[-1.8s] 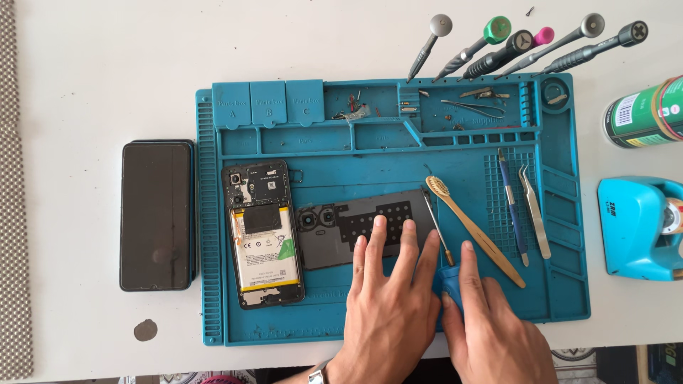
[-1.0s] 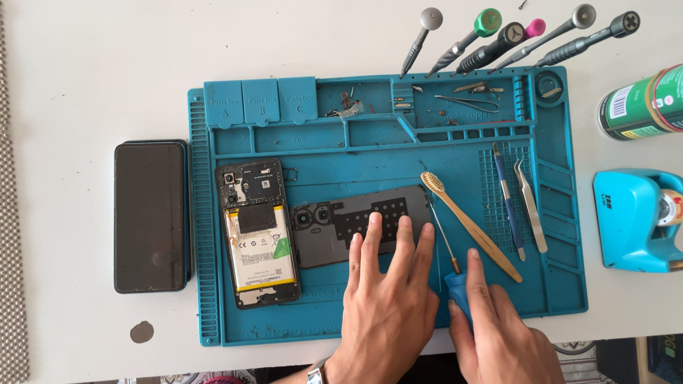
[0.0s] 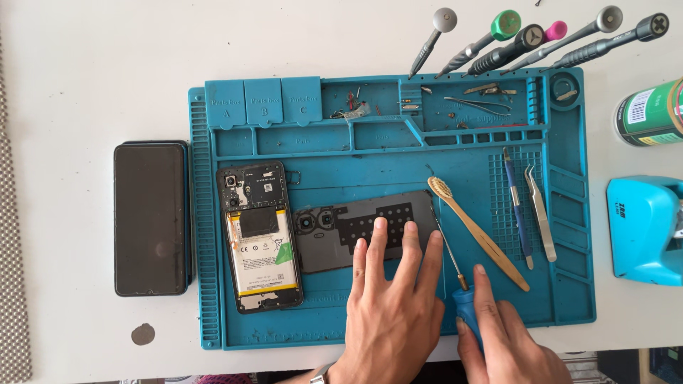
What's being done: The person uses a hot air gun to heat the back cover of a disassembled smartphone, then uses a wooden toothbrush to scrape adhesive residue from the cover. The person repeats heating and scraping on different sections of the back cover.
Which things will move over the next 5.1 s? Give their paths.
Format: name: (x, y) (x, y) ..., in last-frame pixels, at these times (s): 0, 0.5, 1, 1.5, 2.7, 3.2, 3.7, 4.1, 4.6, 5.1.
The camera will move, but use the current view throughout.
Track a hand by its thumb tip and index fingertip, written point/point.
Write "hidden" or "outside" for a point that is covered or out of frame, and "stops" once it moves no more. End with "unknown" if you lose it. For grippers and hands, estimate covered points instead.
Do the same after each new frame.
blue rotary glue remover tool: (466, 304) (461, 297) (459, 290) (454, 283) (477, 310) stops
right hand: (469, 333)/(484, 271) (463, 326)/(483, 270) (457, 313)/(480, 254) (450, 307)/(471, 241) (478, 332)/(487, 272) stops

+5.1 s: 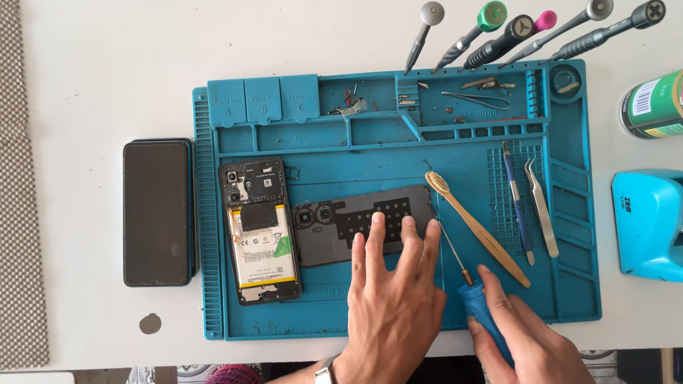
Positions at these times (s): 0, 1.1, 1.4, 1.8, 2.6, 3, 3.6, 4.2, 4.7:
blue rotary glue remover tool: (478, 305) (467, 295) (465, 293) (459, 287) (461, 288) (463, 297) (454, 341) (411, 352) (408, 347)
gray phone back cover: (364, 225) (366, 226) (366, 228) (366, 230) (366, 228) (367, 229) (368, 238) stops
left hand: (429, 289)/(432, 224) (433, 285)/(430, 222) (437, 284)/(431, 222) (438, 284)/(431, 222) (439, 286)/(429, 223) (437, 285)/(430, 228) (443, 331)/(452, 314) (414, 301)/(426, 331) (405, 294)/(416, 326)
right hand: (478, 329)/(487, 272) (467, 321)/(486, 263) (464, 314)/(483, 258) (453, 309)/(478, 244) (459, 310)/(479, 251) (460, 320)/(486, 264) (449, 348)/(465, 313) (560, 229)/(574, 223) (547, 232)/(565, 228)

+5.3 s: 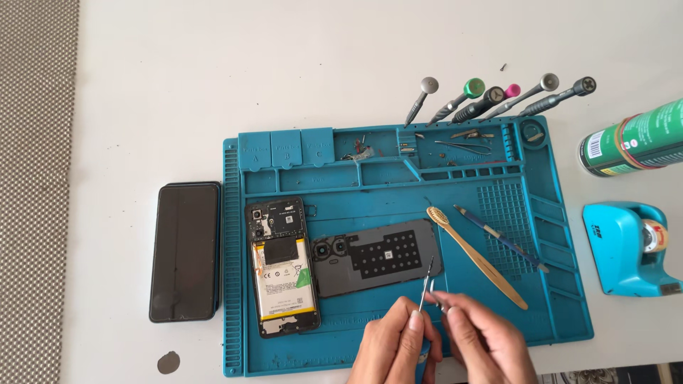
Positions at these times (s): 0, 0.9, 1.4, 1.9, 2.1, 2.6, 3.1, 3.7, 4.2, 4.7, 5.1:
blue rotary glue remover tool: (423, 353) (422, 359) (424, 355) (432, 332) (435, 335) (457, 359) (414, 374) (414, 373) outside outside outside
curved metal tweezers: (440, 305) (434, 310) (441, 306) (447, 305) (452, 307) (548, 247) (536, 241) (546, 248) stops
green spray can: (642, 141) (642, 141) (642, 141) (642, 141) (642, 141) (642, 141) (642, 141) outside (591, 311) (525, 360) (412, 367)
left hand: (413, 308)/(429, 340) (415, 314)/(421, 347) (423, 323)/(421, 346) (430, 335)/(424, 351) (430, 341)/(426, 360) (452, 363)/outside (406, 322)/(415, 356) (408, 336)/(413, 358) (385, 337)/(394, 370) (313, 326)/(332, 350) (276, 324)/(296, 345)
right hand: (457, 315)/(440, 301) (442, 319)/(432, 301) (449, 314)/(442, 313) (452, 314)/(450, 321) (456, 318)/(453, 325) (547, 256)/(553, 264) (529, 246)/(547, 237) outside (478, 294)/(495, 260) (470, 355)/(475, 279) (417, 369)/(408, 298)

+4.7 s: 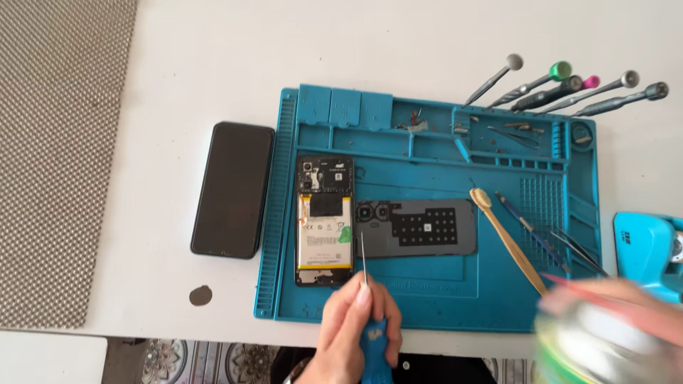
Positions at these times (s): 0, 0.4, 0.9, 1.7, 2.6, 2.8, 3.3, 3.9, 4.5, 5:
blue rotary glue remover tool: (375, 347) (349, 338) (347, 337) (349, 336) (346, 340) (351, 337) (394, 342) (476, 349) (537, 325) (535, 328)
gray phone back cover: (416, 227) (416, 227) (416, 227) (416, 227) (416, 227) (416, 227) (416, 227) (416, 227) (422, 242) (416, 241)
green spray can: (603, 347) (477, 338) (447, 323) (508, 345) (551, 326) (664, 317) outside (669, 191) stops
left hand: (363, 285)/(375, 312) (327, 276)/(341, 300) (324, 278)/(339, 300) (327, 276)/(341, 302) (325, 281)/(339, 308) (334, 282)/(347, 309) (374, 287)/(387, 318) (448, 301)/(457, 330) (508, 325)/(485, 261) (505, 324)/(471, 265)
right hand: (507, 345)/(525, 275) (452, 348)/(451, 281) (416, 320)/(411, 253) (474, 336)/(480, 270) (513, 290)/(522, 234) (601, 265)/(629, 216) outside (550, 323)/(560, 269) (523, 332)/(528, 308) (524, 336)/(525, 304)

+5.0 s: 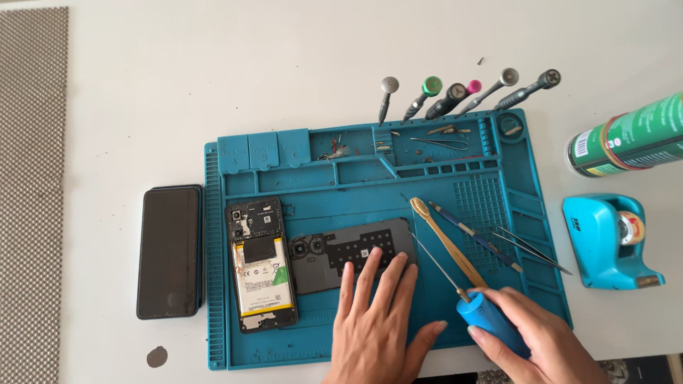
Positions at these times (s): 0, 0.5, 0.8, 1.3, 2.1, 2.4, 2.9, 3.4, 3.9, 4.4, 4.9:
blue rotary glue remover tool: (487, 318) (477, 267) (484, 270) (495, 292) (467, 341) (407, 346) (424, 351) (463, 349) (477, 312) (511, 270) (498, 262)
wooden toothbrush: (452, 249) (447, 246) (452, 260) (458, 289) (425, 322) (365, 330) (379, 332) (414, 326) (347, 330) (364, 333) (359, 343)
gray phone back cover: (353, 256) (354, 259) (353, 257) (355, 258) (343, 249) (343, 249) (363, 252) (369, 257) stops
left hand: (442, 326)/(408, 270) (429, 320)/(399, 263) (427, 330)/(408, 281) (426, 328)/(402, 278) (351, 316)/(346, 294) (313, 315)/(313, 288) (312, 315)/(312, 280) (348, 328)/(332, 307) (362, 323)/(348, 346) (379, 332)/(370, 339) (388, 345)/(379, 332)
right hand: (474, 329)/(477, 294) (458, 279)/(479, 242) (466, 292)/(470, 252) (471, 304)/(478, 272) (452, 365)/(446, 326) (394, 372)/(389, 332) (408, 373)/(404, 333) (437, 371)/(434, 331) (446, 324)/(450, 294) (470, 274)/(514, 237) (443, 338)/(446, 318)

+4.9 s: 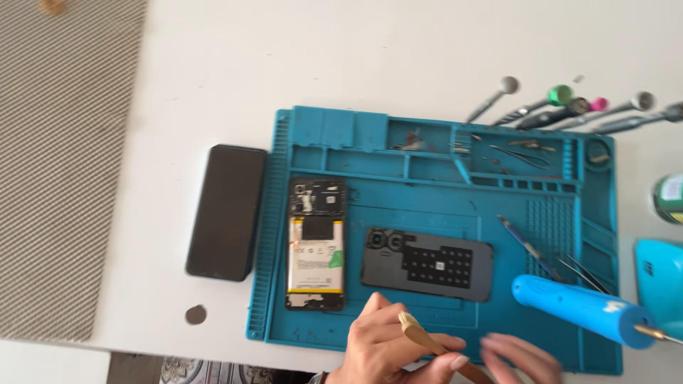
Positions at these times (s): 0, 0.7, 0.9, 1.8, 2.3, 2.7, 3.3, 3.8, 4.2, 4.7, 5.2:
wooden toothbrush: (443, 353) (412, 284) (420, 296) (492, 327) (467, 315) (415, 295) (434, 302) (521, 335) (512, 315) (497, 270) (471, 275)
left hand: (463, 361)/(451, 343) (384, 337)/(352, 299) (374, 318)/(353, 255) (366, 306)/(373, 248) (360, 289)/(371, 244) (359, 288)/(362, 245) (355, 285)/(356, 246) (397, 305)/(386, 242) (470, 351)/(469, 286) (465, 353)/(467, 283) (462, 348)/(465, 285)
right hand: (488, 358)/(502, 341) (433, 309)/(414, 272) (440, 320)/(419, 281) (515, 361)/(505, 321) (496, 347)/(476, 312) (446, 324)/(415, 282) (461, 337)/(442, 294) (534, 374)/(530, 332) (513, 345)/(519, 308) (491, 300)/(505, 266) (474, 313)/(482, 273)

